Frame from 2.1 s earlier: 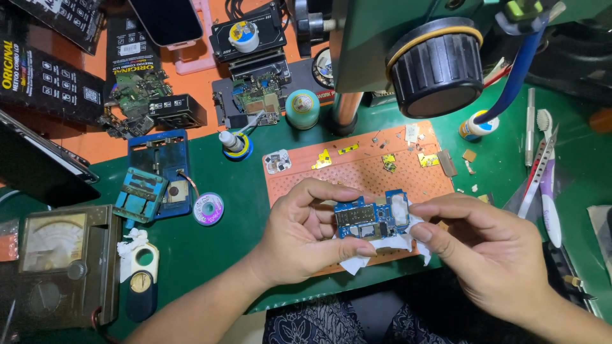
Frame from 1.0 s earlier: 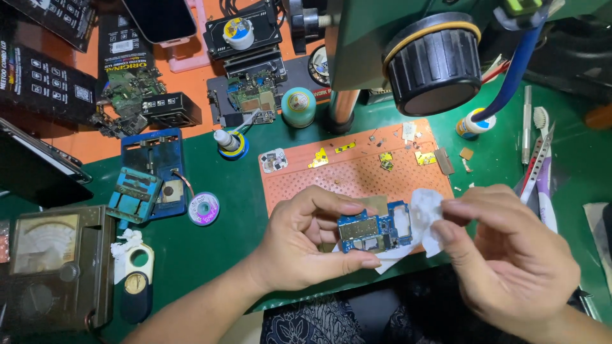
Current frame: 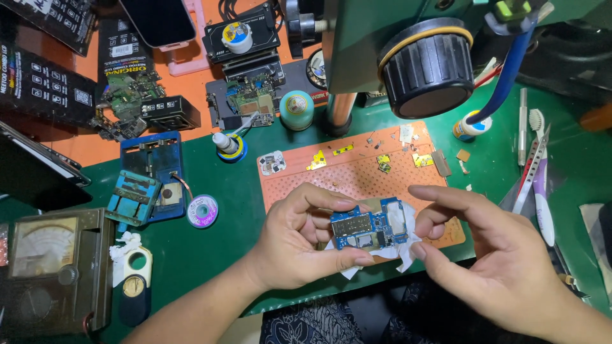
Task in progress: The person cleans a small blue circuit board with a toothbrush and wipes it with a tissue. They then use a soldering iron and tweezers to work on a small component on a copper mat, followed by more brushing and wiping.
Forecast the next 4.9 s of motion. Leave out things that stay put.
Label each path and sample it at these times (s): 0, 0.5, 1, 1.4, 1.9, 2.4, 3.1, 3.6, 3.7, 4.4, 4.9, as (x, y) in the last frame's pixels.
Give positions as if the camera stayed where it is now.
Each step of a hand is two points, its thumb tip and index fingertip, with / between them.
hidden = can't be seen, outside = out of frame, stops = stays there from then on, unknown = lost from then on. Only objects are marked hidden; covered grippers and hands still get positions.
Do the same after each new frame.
white tissue: (398, 245) (392, 250) (392, 251) (390, 252) (388, 249) (388, 248) (387, 255) (387, 254) (387, 254) (385, 256) (390, 232)
right hand: (418, 247)/(416, 190) (409, 254)/(404, 195) (407, 252)/(403, 199) (408, 252)/(403, 199) (408, 251)/(405, 199) (408, 249)/(405, 200) (406, 252)/(404, 199) (407, 252)/(404, 200) (408, 251)/(405, 200) (406, 254)/(404, 200) (431, 263)/(400, 238)

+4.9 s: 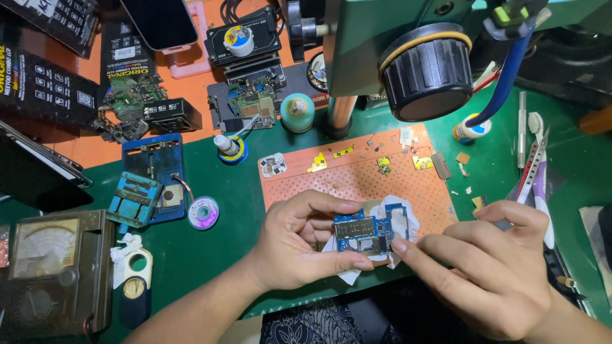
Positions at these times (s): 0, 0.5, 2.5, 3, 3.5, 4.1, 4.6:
small blue circuit board: (371, 231) (380, 255) hidden (293, 209) stops
white tissue: (390, 234) (402, 237) outside stops
metal tweezers: (530, 179) (530, 179) (525, 178) (525, 196) (526, 209) (413, 202) (399, 207)
left hand: (363, 266)/(353, 215) (363, 278)/(351, 231) (330, 214)/(330, 213) (297, 176)/(293, 172) (295, 173)/(289, 174) (294, 168)/(291, 169) (293, 168)/(293, 167)
right hand: (432, 264)/(401, 239) (405, 261)/(429, 199) (518, 170)/(542, 191) unknown

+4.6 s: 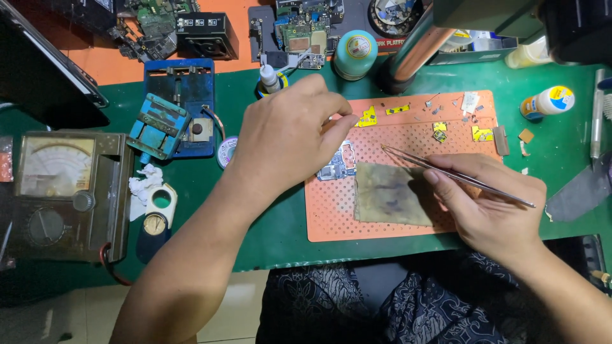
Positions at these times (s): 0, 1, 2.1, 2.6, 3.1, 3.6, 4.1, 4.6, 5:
metal tweezers: (461, 177) (501, 213) (360, 145) (362, 158) (378, 167) (366, 174) (372, 176) (361, 176) (357, 176)
soldering iron with green and black handle: hidden hidden hidden hidden hidden (571, 276) (516, 257) (502, 261) (492, 257)
tiny chip component: (383, 146) (408, 184) hidden hidden hidden hidden hidden hidden (401, 196)
left hand: (348, 116)/(346, 115) (391, 174)/(390, 166) (403, 177)/(395, 157) (394, 191)/(400, 168) (402, 189)/(408, 174) (391, 197)/(393, 180) (400, 196)/(402, 182) (389, 192)/(384, 180) (386, 191)/(374, 180)
right hand: (432, 174)/(435, 167) (472, 220)/(461, 201) unknown

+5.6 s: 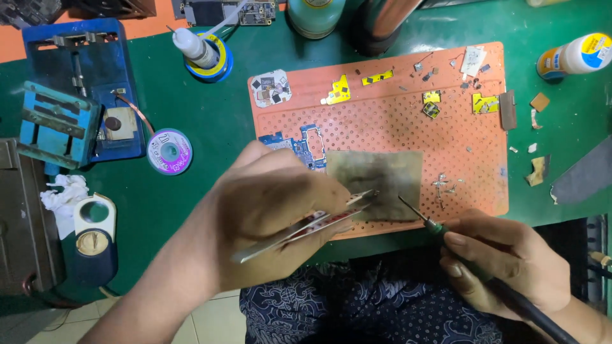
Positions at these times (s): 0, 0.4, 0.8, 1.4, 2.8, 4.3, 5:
soldering iron with green and black handle: (478, 272) (474, 262) (471, 262) (458, 263) stops
right hand: (454, 265)/(451, 234) (453, 260)/(451, 228) (444, 261)/(445, 228) (423, 258)/(428, 227) stops

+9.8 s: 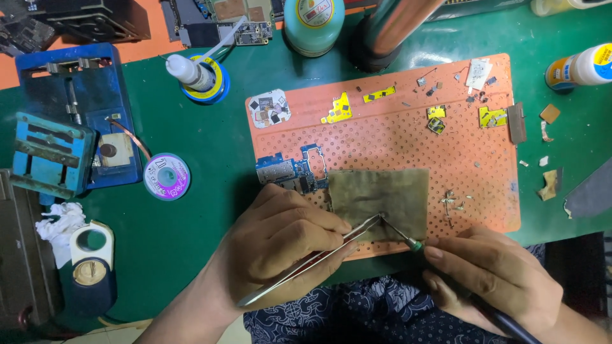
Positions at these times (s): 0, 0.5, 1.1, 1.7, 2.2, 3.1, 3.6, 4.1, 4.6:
right hand: (428, 282)/(431, 254) (429, 283)/(429, 253) (429, 282)/(432, 252) (432, 282)/(435, 250) (440, 282)/(447, 249) (433, 282)/(436, 255) stops

